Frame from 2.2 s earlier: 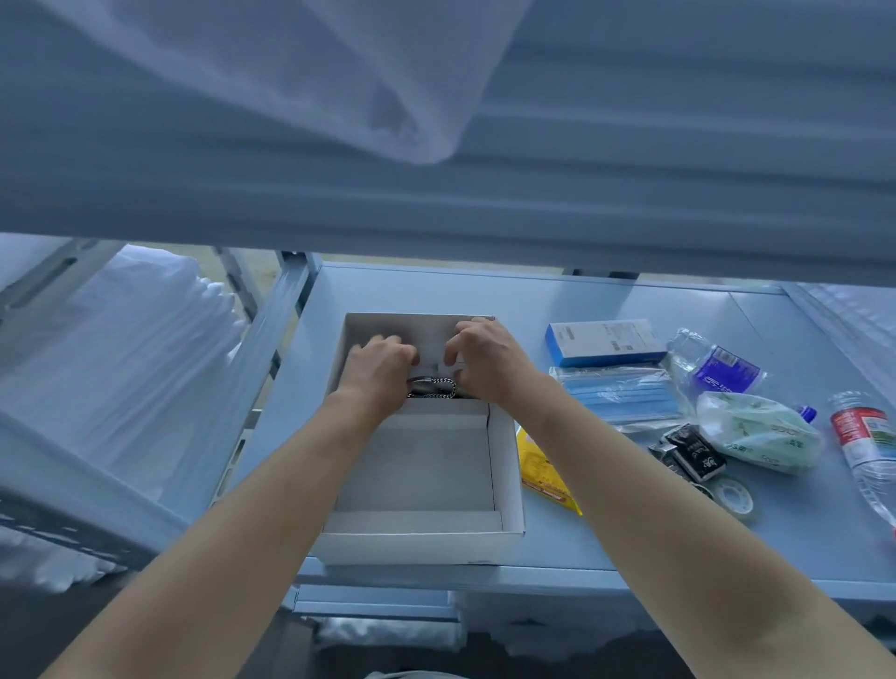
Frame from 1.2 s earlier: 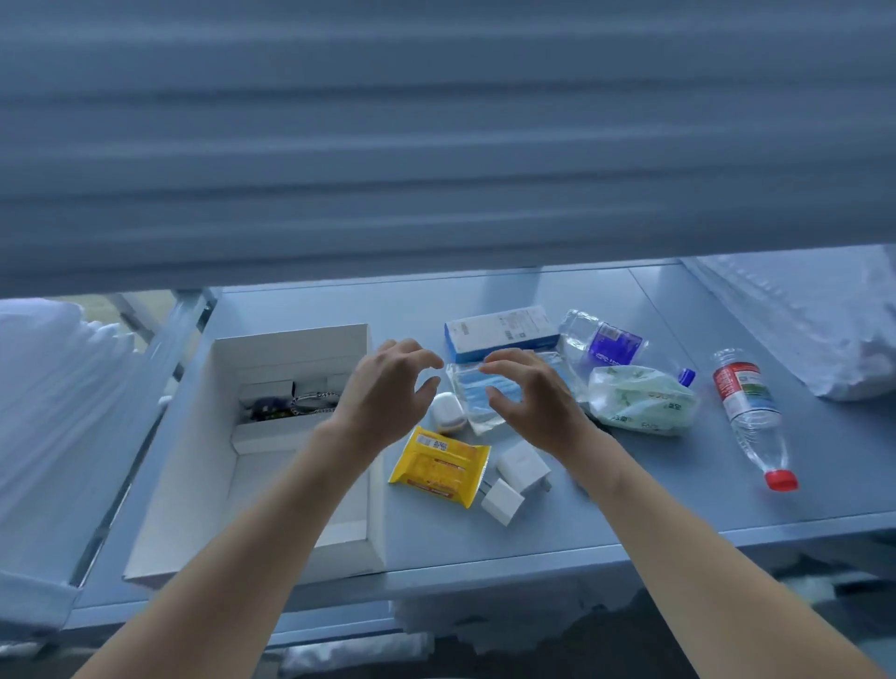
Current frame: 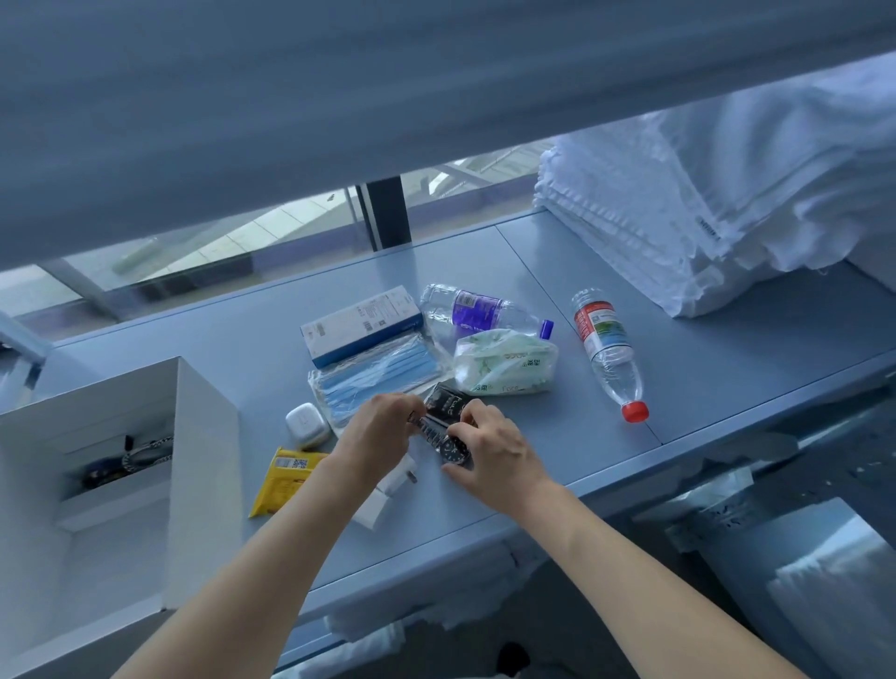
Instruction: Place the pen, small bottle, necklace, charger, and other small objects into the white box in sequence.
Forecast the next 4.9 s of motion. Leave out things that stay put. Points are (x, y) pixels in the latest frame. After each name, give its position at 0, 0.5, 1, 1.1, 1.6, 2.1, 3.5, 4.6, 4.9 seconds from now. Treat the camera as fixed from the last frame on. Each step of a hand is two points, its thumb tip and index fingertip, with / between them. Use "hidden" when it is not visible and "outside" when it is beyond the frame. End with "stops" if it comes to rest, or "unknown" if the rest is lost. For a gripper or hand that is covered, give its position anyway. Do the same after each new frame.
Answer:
silver metal wristwatch: (442, 440) (401, 413) (204, 420) (157, 441) (103, 510) (127, 518) (135, 523) stops
large white charger: (398, 473) (398, 473) (398, 473) (398, 473) (398, 473) (398, 473) (398, 473) (433, 474) (414, 473)
left hand: (412, 427)/(417, 422) (368, 414)/(371, 404) (152, 442)/(145, 421) (97, 464)/(92, 442) (43, 525)/(48, 512) (41, 523)/(58, 521) (301, 447)/(319, 427) (376, 521)/(373, 501) (371, 510)/(358, 483)
right hand: (445, 463)/(455, 438) (424, 431)/(416, 405) (233, 441)/(210, 406) (188, 459)/(160, 427) (124, 514)/(119, 501) (149, 492)/(144, 493) (385, 442)/(355, 422) (450, 497)/(421, 453) (431, 491)/(394, 454)

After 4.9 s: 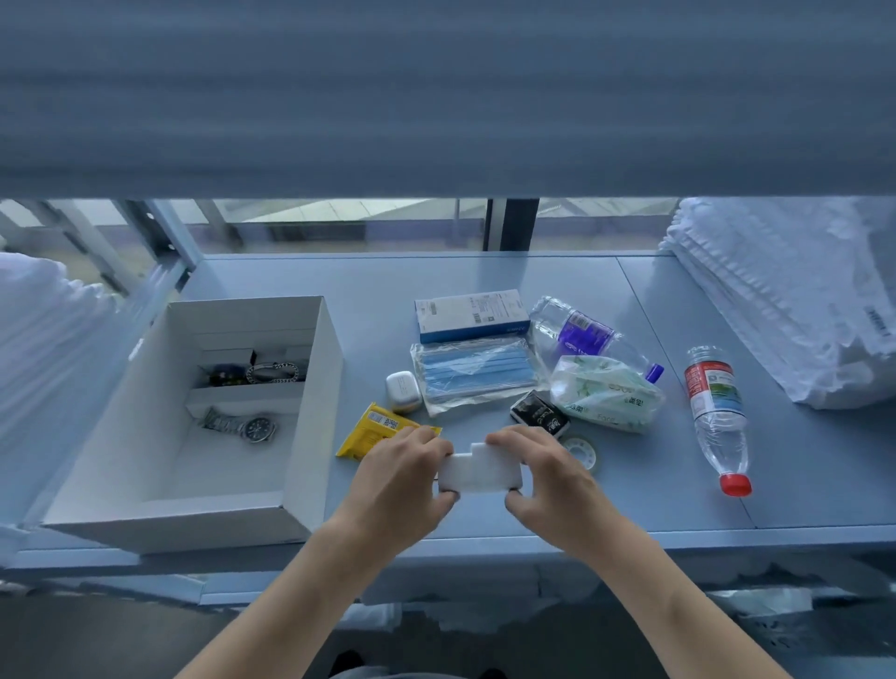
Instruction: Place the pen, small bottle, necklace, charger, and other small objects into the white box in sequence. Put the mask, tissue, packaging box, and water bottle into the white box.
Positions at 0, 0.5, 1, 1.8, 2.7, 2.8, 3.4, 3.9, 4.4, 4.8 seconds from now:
small white charger: (455, 473) (256, 427) (172, 439) (203, 469) (188, 440) (188, 438) (193, 439) stops
large white charger: (494, 468) (305, 409) (210, 423) (240, 463) (213, 456) (216, 455) (222, 453) stops
left hand: (457, 487)/(449, 458) (264, 453)/(250, 418) (153, 454)/(153, 445) (175, 455)/(194, 451) (196, 471)/(201, 455) (196, 470)/(208, 446) (212, 494)/(219, 435) (226, 440)/(227, 381) (413, 456)/(422, 402) (437, 476)/(426, 420)
right hand: (515, 490)/(489, 442) (335, 428)/(287, 390) (228, 436)/(205, 408) (262, 471)/(263, 439) (237, 480)/(217, 469) (251, 478)/(213, 471) (235, 490)/(199, 464) (244, 451)/(219, 408) (449, 455)/(448, 403) (549, 472)/(553, 421)

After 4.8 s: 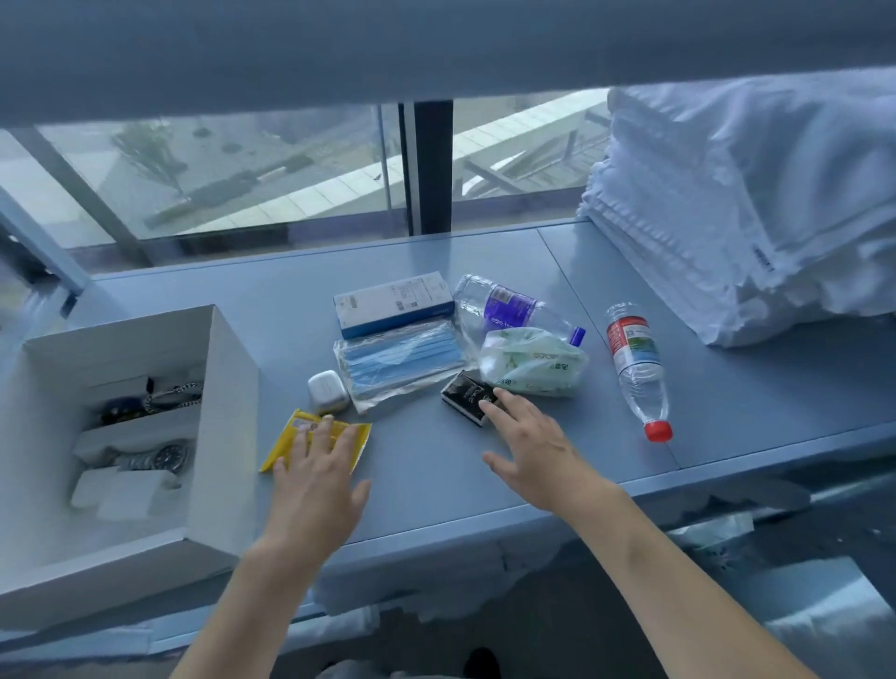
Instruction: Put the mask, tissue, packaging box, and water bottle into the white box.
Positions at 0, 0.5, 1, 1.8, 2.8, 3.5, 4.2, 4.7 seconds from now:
small black box: (470, 396) (455, 407) (470, 416) (474, 418) (223, 419) (134, 496) (230, 447) (234, 445)
roll of clear tape: hidden hidden hidden (527, 450) (300, 399) (143, 422) (208, 399) (139, 443)
yellow wipes packet: (316, 442) (379, 461) (426, 472) (366, 491) stops
left hand: (370, 474)/(353, 419) (400, 492)/(395, 432) (431, 498)/(430, 440) (469, 451)/(461, 389) (198, 451)/(203, 390) (63, 518)/(95, 475) (184, 448)/(194, 386) (46, 480)/(53, 438)
right hand: (485, 450)/(485, 398) (478, 447)/(465, 419) (511, 455)/(502, 454) (526, 476)/(521, 424) (303, 431)/(284, 370) (142, 450)/(120, 408) (207, 428)/(187, 382) (138, 467)/(111, 429)

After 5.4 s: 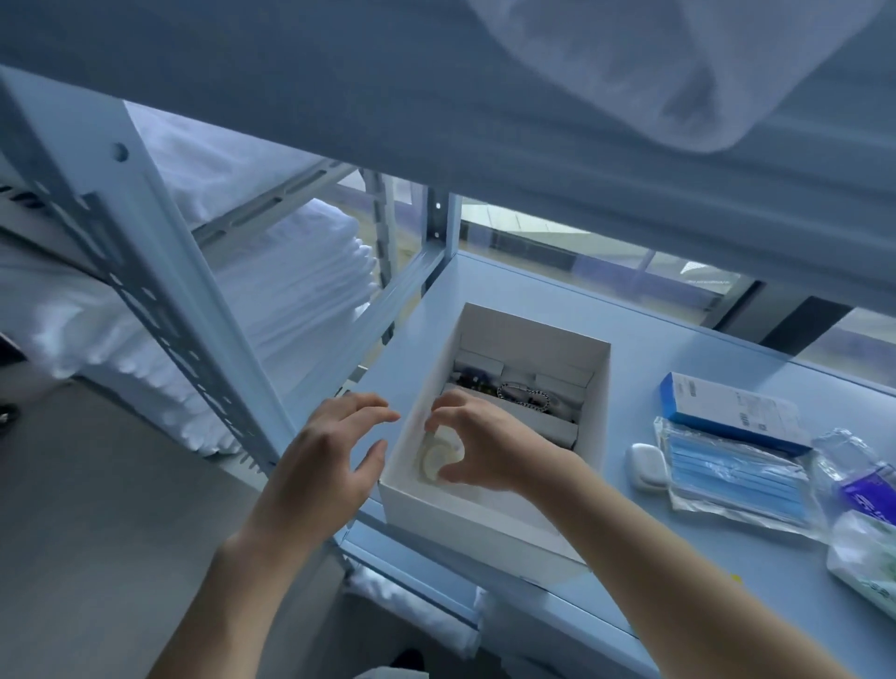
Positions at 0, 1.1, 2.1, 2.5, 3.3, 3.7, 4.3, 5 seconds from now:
roll of clear tape: (442, 456) hidden hidden hidden hidden (428, 467) stops
white earbud case: (648, 465) (648, 465) (601, 391) (524, 460) (522, 501) stops
yellow wipes packet: (681, 602) (681, 602) (681, 602) (681, 602) (681, 602) (681, 602) (691, 607) (755, 656)
left hand: (381, 447)/(393, 419) (602, 463)/(626, 441) (483, 437)/(494, 412) (467, 440)/(484, 422) (501, 453)/(519, 429) (576, 473)/(603, 449) (688, 566)/(707, 537) outside/(746, 600)
right hand: (441, 471)/(429, 431) (678, 502)/(672, 465) (598, 424)/(604, 359) (545, 463)/(505, 448) (582, 469)/(569, 435) (676, 534)/(669, 487) (710, 652)/(711, 562) outside/(767, 596)

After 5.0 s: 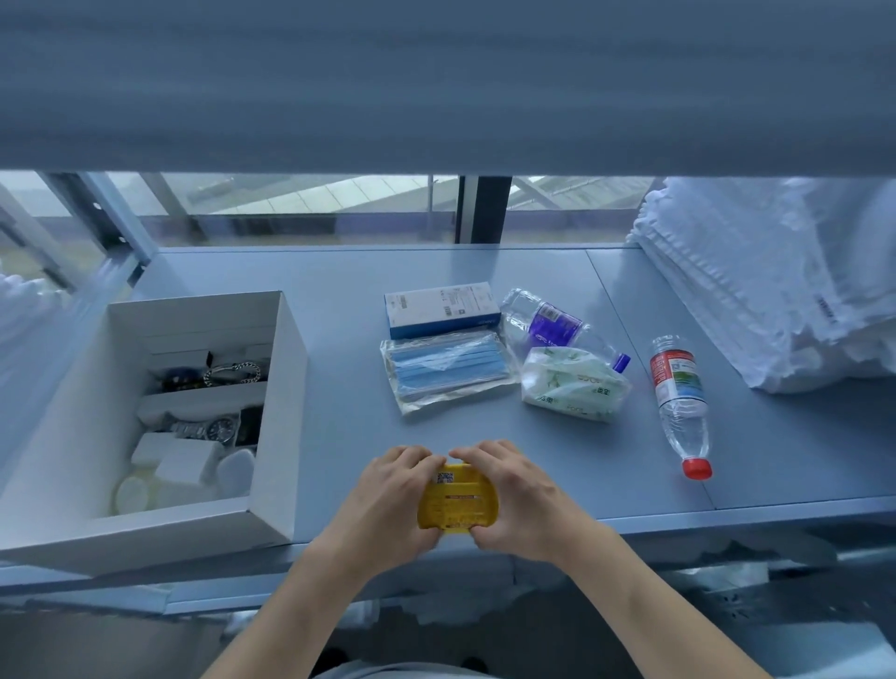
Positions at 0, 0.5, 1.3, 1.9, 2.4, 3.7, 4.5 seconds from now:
yellow wipes packet: (456, 498) (306, 425) (221, 449) (222, 436) stops
blue face mask pack: (448, 367) (448, 367) (448, 367) (448, 367) (448, 367) (460, 404) (462, 462)
left hand: (449, 525)/(448, 458) (276, 468)/(276, 380) (202, 477)/(213, 417) (197, 462)/(224, 420) (183, 425)/(192, 376) (455, 467)/(436, 384) (444, 512)/(441, 457)
right hand: (467, 525)/(452, 448) (310, 462)/(292, 374) (227, 450)/(221, 425) (251, 419)/(241, 424) (205, 421)/(205, 396) (488, 477)/(469, 431) (495, 497)/(484, 420)

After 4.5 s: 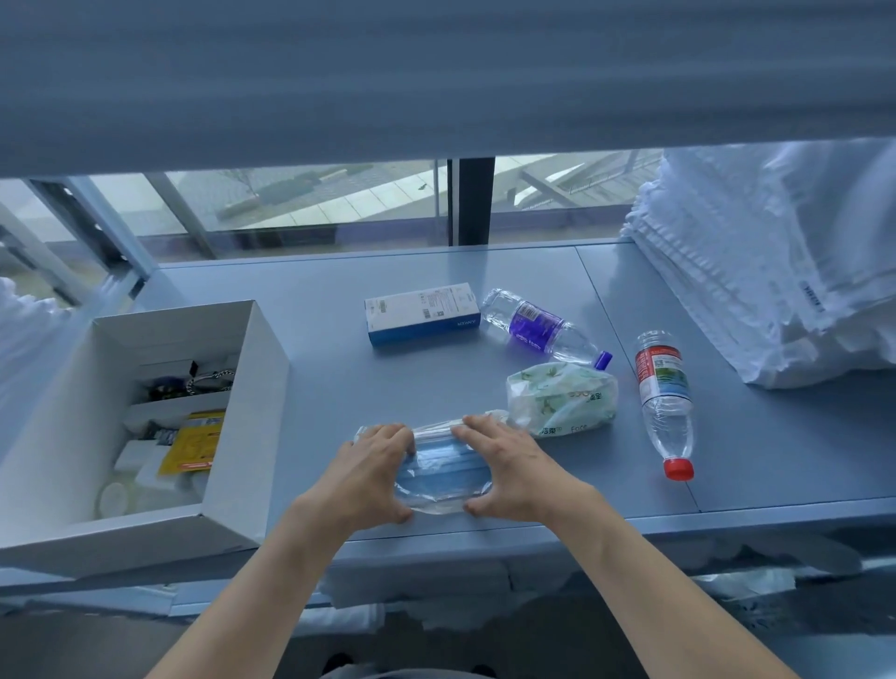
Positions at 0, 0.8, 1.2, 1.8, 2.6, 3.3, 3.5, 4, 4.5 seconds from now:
blue face mask pack: (438, 465) (450, 475) (441, 484) (443, 485) (445, 458) (178, 410) (140, 427) (162, 458) (167, 461)
left hand: (412, 515)/(410, 460) (411, 503)/(436, 432) (409, 523)/(429, 427) (410, 524)/(428, 432) (410, 492)/(428, 416) (134, 456)/(139, 363) (92, 469)/(108, 383) (129, 489)/(118, 454) (124, 480)/(120, 471)
right hand: (464, 500)/(456, 422) (471, 513)/(458, 427) (459, 534)/(445, 426) (466, 531)/(452, 431) (474, 497)/(453, 407) (180, 449)/(159, 358) (138, 468)/(124, 382) (176, 496)/(166, 433) (199, 449)/(164, 435)

